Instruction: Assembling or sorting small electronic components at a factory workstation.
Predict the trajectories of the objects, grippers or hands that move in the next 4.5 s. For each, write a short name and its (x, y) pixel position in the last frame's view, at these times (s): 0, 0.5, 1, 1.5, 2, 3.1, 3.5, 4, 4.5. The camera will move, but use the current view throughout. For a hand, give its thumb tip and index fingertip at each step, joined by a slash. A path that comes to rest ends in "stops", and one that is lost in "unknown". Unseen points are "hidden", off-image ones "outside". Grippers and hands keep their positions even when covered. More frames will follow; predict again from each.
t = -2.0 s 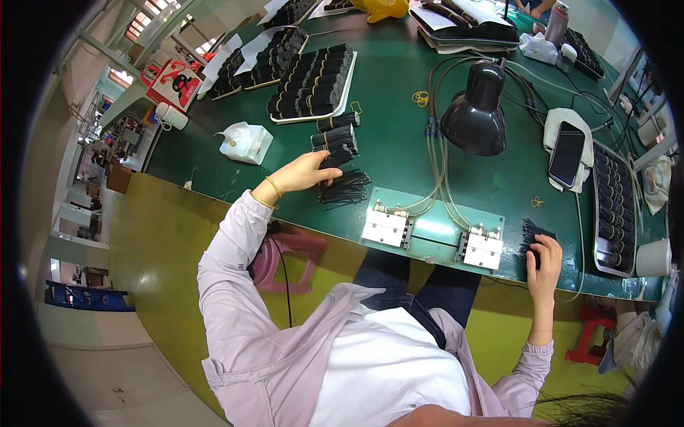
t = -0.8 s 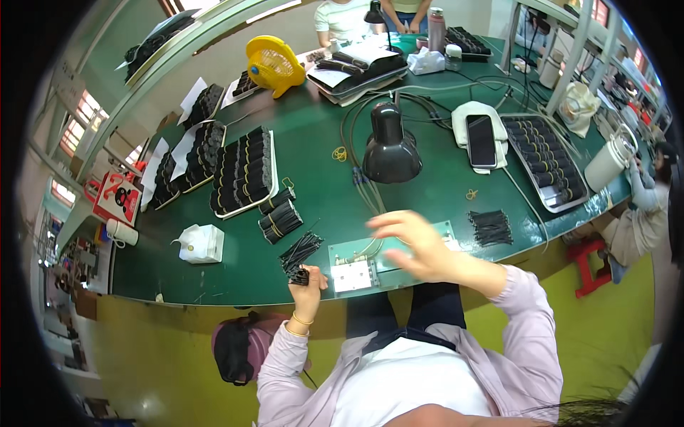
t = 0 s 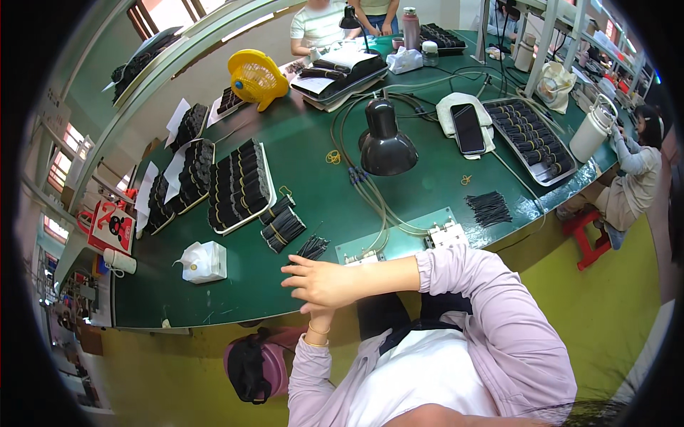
bunch of short black wires: hidden hidden (393, 308) (419, 314) (419, 311) (431, 316) (441, 312) (439, 314) (440, 302)
left hand: (318, 280)/(320, 279) (358, 310)/(356, 310) (396, 295)/(401, 314) (440, 327)/(432, 336) (442, 326)/(434, 335) (441, 333)/(440, 330) (430, 328)/(438, 324) (422, 294)/(439, 292) (430, 308)/(438, 301)
right hand: (303, 315)/(293, 295) (322, 318)/(334, 306) (440, 297)/(428, 283) (426, 308)/(405, 303) (412, 306)/(403, 314) (422, 314)/(413, 320) (433, 304)/(426, 304) (424, 311)/(419, 309) (435, 294)/(432, 290)

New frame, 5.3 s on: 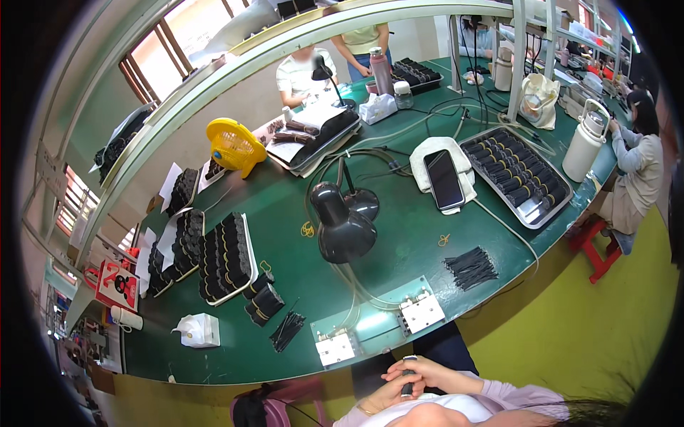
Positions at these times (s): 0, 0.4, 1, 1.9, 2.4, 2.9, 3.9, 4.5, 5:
left hand: (419, 376)/(418, 384) (418, 373)/(405, 384) (416, 373)/(412, 383) (417, 372)/(421, 379) (418, 374)/(422, 383) (421, 371)/(412, 382) (413, 357)/(414, 360) (411, 350)/(409, 357) (417, 371)/(418, 381)
right hand: (400, 366)/(389, 371) (392, 363)/(382, 370) (411, 362)/(409, 366) (416, 362)/(411, 366) (416, 365)/(410, 369) (408, 362)/(403, 367) (415, 355)/(408, 357) (414, 346)/(410, 348) (418, 357)/(412, 362)

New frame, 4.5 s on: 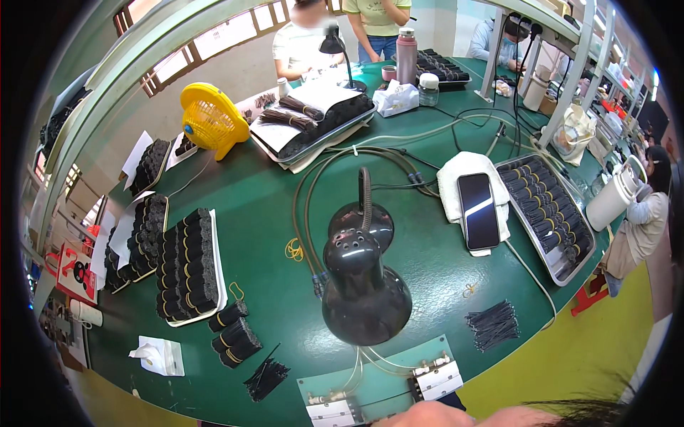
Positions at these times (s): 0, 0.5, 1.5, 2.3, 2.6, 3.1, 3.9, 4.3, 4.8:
bunch of short black wires: hidden (400, 408) outside outside stops
left hand: (403, 389)/(400, 396) (410, 413)/(409, 423) (406, 426)/(406, 423) outside/(400, 422) outside/(400, 420) (400, 426)/(400, 417) (398, 426)/outside (402, 425)/(404, 424) (398, 426)/(398, 418)
right hand: (403, 380)/(398, 381) (411, 399)/(404, 402) (401, 415)/(393, 424) (394, 417)/(384, 422) (395, 416)/(388, 423) (394, 416)/(388, 422) (397, 420)/(392, 420) stops

